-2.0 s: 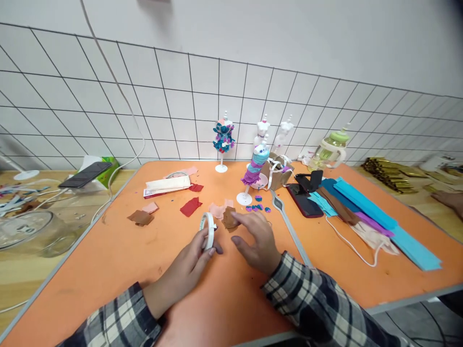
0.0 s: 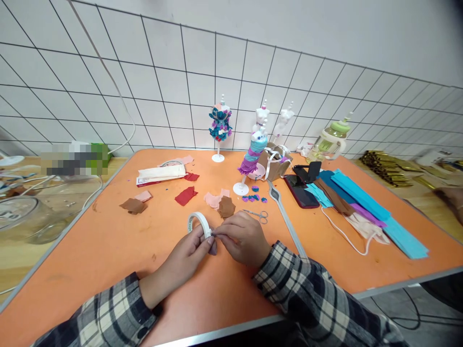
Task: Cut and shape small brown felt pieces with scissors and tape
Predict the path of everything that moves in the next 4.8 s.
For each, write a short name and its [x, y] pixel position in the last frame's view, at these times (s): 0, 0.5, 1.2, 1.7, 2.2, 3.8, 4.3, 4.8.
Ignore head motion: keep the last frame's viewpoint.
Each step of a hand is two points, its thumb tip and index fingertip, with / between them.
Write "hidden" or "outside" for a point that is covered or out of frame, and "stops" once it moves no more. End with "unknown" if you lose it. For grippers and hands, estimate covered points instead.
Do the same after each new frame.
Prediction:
white tape roll: [200, 228] [203, 229] [204, 241] [203, 239] [202, 236] [150, 216] [144, 225] [122, 235]
left hand: [215, 236]/[214, 245] [214, 244]/[213, 251] [198, 251]/[196, 259] [212, 246]/[211, 248] [207, 244]/[210, 247] [157, 227]/[145, 240] [156, 235]/[159, 227] [135, 245]/[138, 230]
right hand: [218, 235]/[213, 233] [216, 238]/[214, 238] [224, 233]/[222, 235] [220, 232]/[230, 242] [218, 237]/[211, 234] [263, 217]/[261, 217] [270, 209]/[266, 208] [226, 219]/[228, 210]

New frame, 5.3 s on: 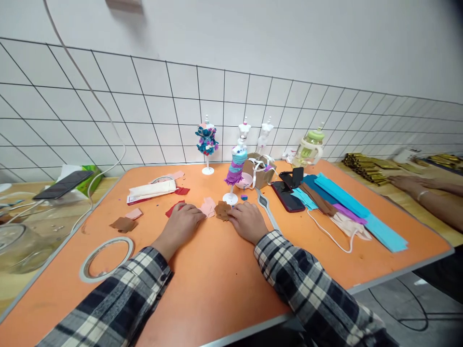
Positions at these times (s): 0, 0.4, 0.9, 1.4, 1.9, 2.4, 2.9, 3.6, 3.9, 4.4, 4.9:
small pink felt piece: [205, 211] [206, 218] [217, 244] [219, 255] [220, 246] [214, 242] stops
small brown felt piece: hidden hidden [217, 217] [217, 219] [218, 219] [210, 224] stops
left hand: [203, 218]/[208, 219] [201, 230]/[205, 229] [205, 254]/[214, 246] [206, 251]/[213, 246] [216, 268]/[222, 259] [209, 260]/[217, 253] [213, 256]/[212, 252] [212, 252]/[213, 256] stops
right hand: [230, 218]/[229, 214] [235, 215]/[235, 216] [219, 229]/[215, 225] [220, 251]/[215, 253] [224, 235]/[220, 231] [220, 242]/[217, 241] [220, 249]/[221, 252] [218, 249]/[220, 251] [217, 251]/[218, 252] [219, 249]/[220, 252] [220, 247]/[220, 251]

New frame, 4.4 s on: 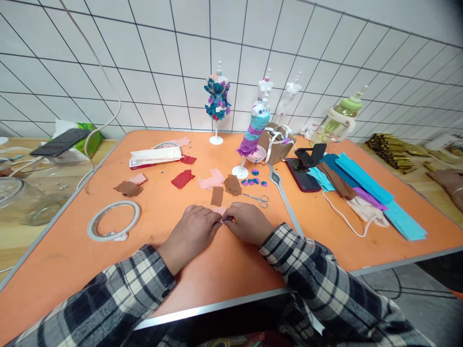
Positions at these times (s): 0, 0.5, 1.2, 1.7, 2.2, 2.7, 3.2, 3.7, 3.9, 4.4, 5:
small brown felt piece: [217, 196] [217, 196] [217, 196] [217, 196] [217, 196] [217, 196] [218, 198] [216, 206] stops
right hand: [225, 220]/[225, 223] [227, 219]/[226, 223] [225, 220]/[225, 222] [225, 219]/[225, 220] [225, 220]/[226, 220] [225, 219]/[225, 220] [222, 208]/[219, 208] [219, 222]/[218, 217] [219, 220]/[221, 221] stops

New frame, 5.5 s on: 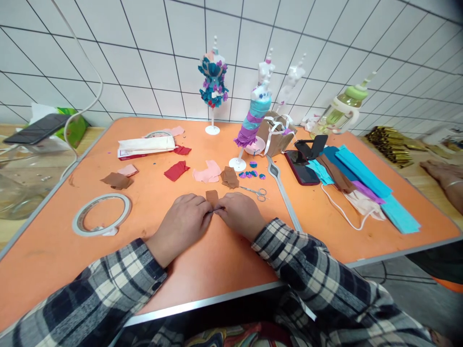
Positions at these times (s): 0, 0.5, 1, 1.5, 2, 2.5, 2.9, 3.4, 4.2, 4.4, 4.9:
small brown felt piece: [212, 198] [212, 198] [210, 200] [215, 202] [215, 203] [215, 204] [214, 204] [215, 204] [214, 206] stops

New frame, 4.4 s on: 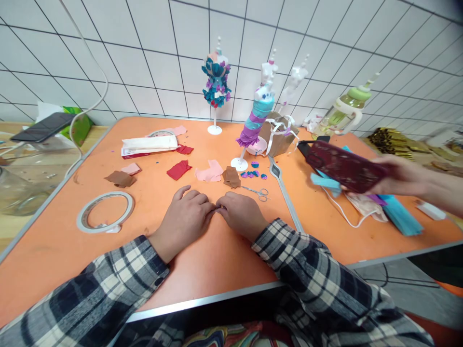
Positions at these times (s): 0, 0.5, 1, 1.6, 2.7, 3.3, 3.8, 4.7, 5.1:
small metal scissors: [258, 193] [258, 193] [258, 193] [258, 193] [258, 193] [258, 193] [258, 193] [258, 193] [248, 188]
right hand: [218, 209]/[219, 208] [219, 208]/[220, 211] [218, 209]/[220, 210] [218, 209]/[219, 209] [218, 209]/[220, 209] [218, 209]/[219, 210] [217, 213]/[220, 210] [219, 212]/[221, 212] [244, 190]/[242, 184]

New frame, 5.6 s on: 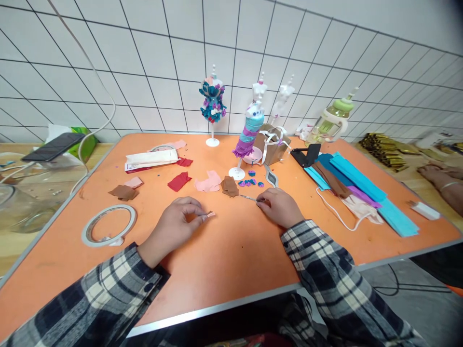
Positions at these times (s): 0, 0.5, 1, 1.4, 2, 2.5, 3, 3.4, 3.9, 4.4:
small pink felt piece: [211, 215] [209, 210] [209, 213] [213, 215] [215, 214] [213, 214] [219, 242] [218, 252] [212, 230] [207, 209]
small brown felt piece: [209, 212] [209, 207] [211, 207] [214, 209] [215, 209] [214, 210] [216, 235] [215, 242] [211, 223] [207, 203]
left hand: [208, 213]/[206, 219] [209, 210]/[207, 216] [211, 212]/[211, 214] [212, 215]/[213, 218] [212, 216]/[215, 216] [209, 212]/[212, 214] [217, 238]/[216, 246] [211, 251]/[213, 258] [206, 228]/[204, 236] [208, 208]/[206, 214]
right hand: [258, 202]/[258, 203] [261, 191]/[259, 193] [208, 218]/[211, 218] [211, 214]/[213, 218] [215, 212]/[212, 216] [212, 220]/[214, 215] [216, 238]/[213, 227] [214, 243]/[214, 237] [215, 222]/[208, 225] [206, 213]/[215, 211]

